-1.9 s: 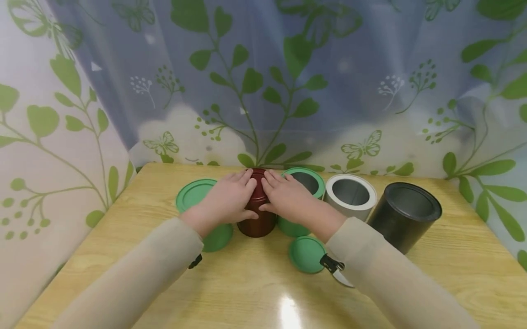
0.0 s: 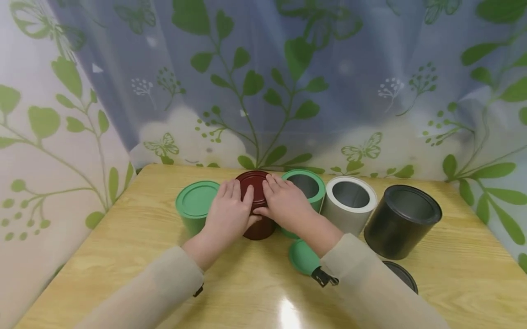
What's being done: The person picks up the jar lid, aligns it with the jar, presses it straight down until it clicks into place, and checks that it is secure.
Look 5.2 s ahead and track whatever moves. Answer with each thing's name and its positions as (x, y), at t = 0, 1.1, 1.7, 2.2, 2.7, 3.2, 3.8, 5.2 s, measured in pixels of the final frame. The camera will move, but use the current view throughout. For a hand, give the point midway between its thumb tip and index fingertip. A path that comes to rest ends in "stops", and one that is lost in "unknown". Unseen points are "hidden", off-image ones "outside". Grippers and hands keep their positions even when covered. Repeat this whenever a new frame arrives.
left hand: (257, 200) (249, 205) (262, 201) (271, 196) (269, 198) (266, 199) (253, 206) (253, 214)
right hand: (260, 195) (264, 197) (265, 197) (265, 194) (267, 197) (267, 198) (266, 197) (278, 220)

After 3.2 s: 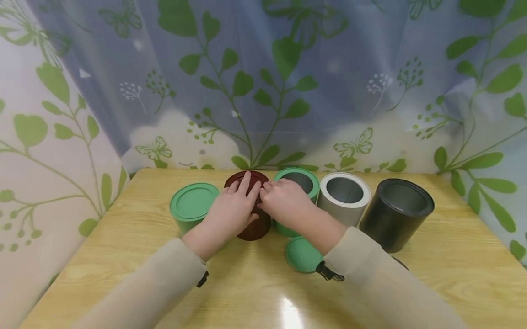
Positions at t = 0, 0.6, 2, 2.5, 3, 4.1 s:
left hand: (260, 199) (247, 206) (247, 215) (264, 233) (280, 253) (298, 258)
right hand: (261, 197) (260, 197) (273, 219) (286, 236) (304, 248) (301, 257)

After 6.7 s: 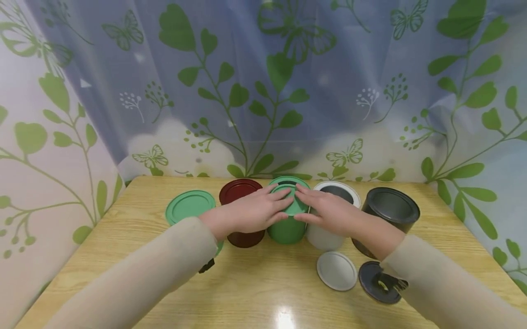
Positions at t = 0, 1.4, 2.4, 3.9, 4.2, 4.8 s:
right hand: (293, 203) (292, 193) stops

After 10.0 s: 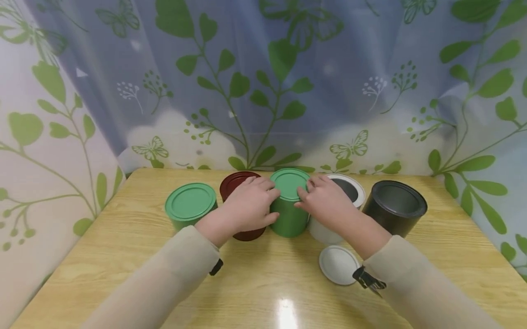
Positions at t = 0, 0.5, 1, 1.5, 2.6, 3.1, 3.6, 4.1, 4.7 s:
left hand: (278, 203) (282, 208) (287, 211) (283, 203) (305, 193) (306, 192) (303, 194) (298, 203) (304, 228)
right hand: (298, 199) (300, 199) (293, 196) (297, 198) (299, 198) (300, 198) (300, 197) (299, 198) (310, 215)

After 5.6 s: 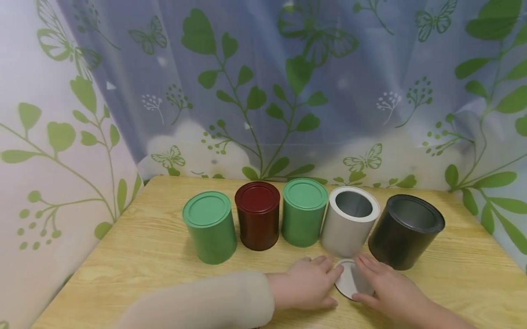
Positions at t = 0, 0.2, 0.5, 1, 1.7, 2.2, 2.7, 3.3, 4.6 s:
white jar lid: (353, 280) (353, 279) (354, 280) (351, 281) (348, 274) (354, 246) (356, 217) (352, 201) (354, 202)
left hand: (335, 278) (341, 279) (346, 281) (346, 282) (344, 278) (349, 249) (350, 222) (346, 206) (350, 204)
right hand: (348, 273) (349, 275) (350, 281) (345, 278) (345, 273) (354, 251) (356, 223) (349, 204) (350, 202)

